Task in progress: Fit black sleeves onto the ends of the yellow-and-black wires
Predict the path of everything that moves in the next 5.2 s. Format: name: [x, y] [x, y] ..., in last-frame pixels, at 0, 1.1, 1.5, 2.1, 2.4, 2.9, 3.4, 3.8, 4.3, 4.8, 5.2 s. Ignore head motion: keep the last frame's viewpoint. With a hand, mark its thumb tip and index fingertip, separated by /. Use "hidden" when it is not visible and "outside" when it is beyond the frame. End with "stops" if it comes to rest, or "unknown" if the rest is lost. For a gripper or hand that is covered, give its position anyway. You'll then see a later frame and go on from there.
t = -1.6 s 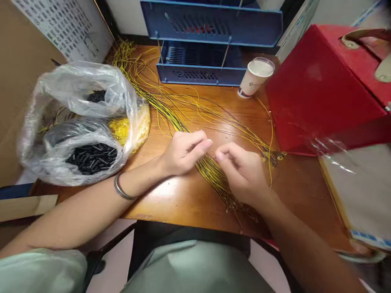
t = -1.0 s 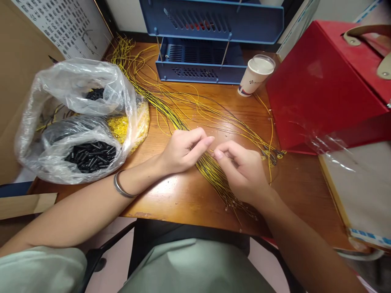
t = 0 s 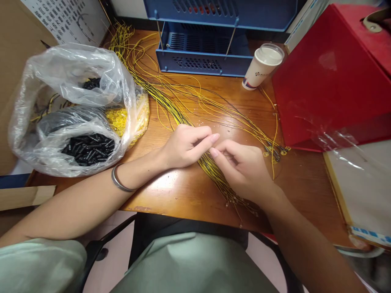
left hand: [218, 139]/[202, 151] [219, 139]/[200, 151] [218, 138]/[200, 150] [218, 137]/[200, 151] [215, 133]/[198, 147] [215, 132]/[198, 147] [213, 132]/[198, 144] [215, 136]/[199, 145] [213, 134]/[197, 146] stops

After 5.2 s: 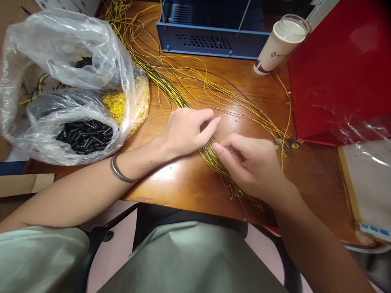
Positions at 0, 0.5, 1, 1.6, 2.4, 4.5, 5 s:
clear plastic bag of black sleeves: [70, 91] [70, 91] [70, 91] [70, 91] [70, 91] hidden [60, 82]
right hand: [216, 149]/[222, 159] [215, 149]/[221, 158] [214, 150]/[222, 159] [215, 150]/[220, 158] [215, 148]/[221, 158] [230, 132]/[234, 150] [237, 126]/[237, 143]

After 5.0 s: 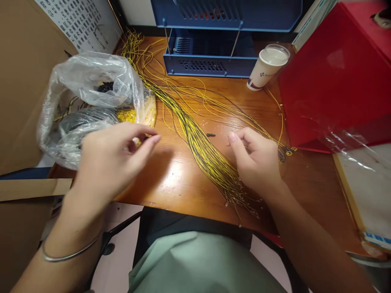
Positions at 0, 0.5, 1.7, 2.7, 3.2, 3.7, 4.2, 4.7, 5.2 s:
clear plastic bag of black sleeves: [93, 106] [94, 108] [91, 96] [100, 82] [97, 82] [98, 86] stops
small black sleeve: [211, 135] [211, 135] [211, 135] [211, 135] [211, 135] [211, 134] [215, 128] [217, 129] [220, 130]
left hand: [163, 141]/[161, 141] [109, 143]/[101, 139] [102, 101]/[96, 97] [120, 127]/[116, 121] [133, 122]/[128, 109] [211, 138]/[211, 132] [217, 130]/[215, 130] [221, 127]/[223, 128] [223, 136]/[224, 131]
right hand: [230, 135]/[231, 151] [234, 132]/[234, 148] [229, 133]/[235, 146] [226, 134]/[234, 146] [225, 139]/[225, 142] [225, 134]/[225, 138] [233, 129]/[227, 139] [231, 132]/[231, 141] [228, 133]/[230, 143]

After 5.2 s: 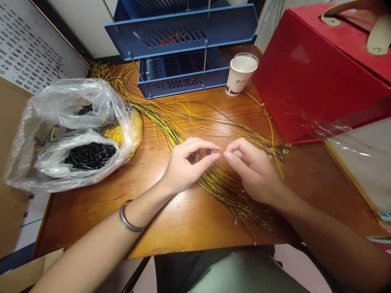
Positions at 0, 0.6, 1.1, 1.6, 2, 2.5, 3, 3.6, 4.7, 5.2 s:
small black sleeve: [216, 151] [214, 149] [213, 147] [211, 145] [212, 141] [214, 147] [214, 146] [215, 147] [218, 151] [218, 151]
left hand: [221, 157]/[220, 151] [216, 152]/[216, 150] [215, 147]/[217, 144] [216, 145]/[214, 141] [213, 142]/[214, 136] [217, 146]/[218, 137] [216, 146]/[217, 137] [216, 146]/[218, 138] [220, 154]/[221, 145] [221, 154]/[222, 147]

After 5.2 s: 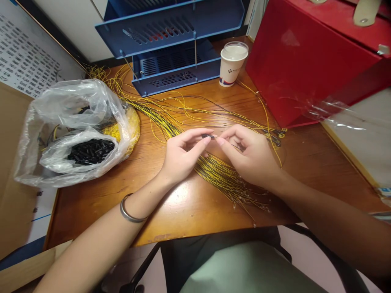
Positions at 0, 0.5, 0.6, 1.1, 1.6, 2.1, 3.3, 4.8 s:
small black sleeve: [211, 137] [197, 132] [197, 133] [208, 136] [210, 137] [212, 138] [206, 139] [208, 141]
left hand: [214, 139]/[215, 133] [204, 136]/[209, 126] [204, 136]/[209, 123] [211, 137]/[209, 135] [210, 137]/[212, 130] [210, 140]/[213, 134] [205, 137]/[210, 134] [213, 135]/[208, 134]
right hand: [219, 140]/[221, 147] [222, 140]/[224, 145] [221, 140]/[223, 145] [221, 142]/[227, 149] [223, 144]/[229, 150] [222, 145]/[227, 151] [222, 146]/[227, 151] [221, 148]/[224, 153]

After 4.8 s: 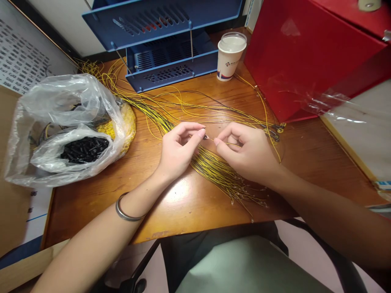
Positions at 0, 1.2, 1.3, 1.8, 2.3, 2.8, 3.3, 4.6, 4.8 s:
left hand: [210, 131]/[205, 130] [214, 135]/[205, 134] [215, 136]/[205, 134] [212, 134]/[201, 134] [213, 135]/[209, 133] [217, 139]/[211, 137] [216, 138]/[209, 135] stops

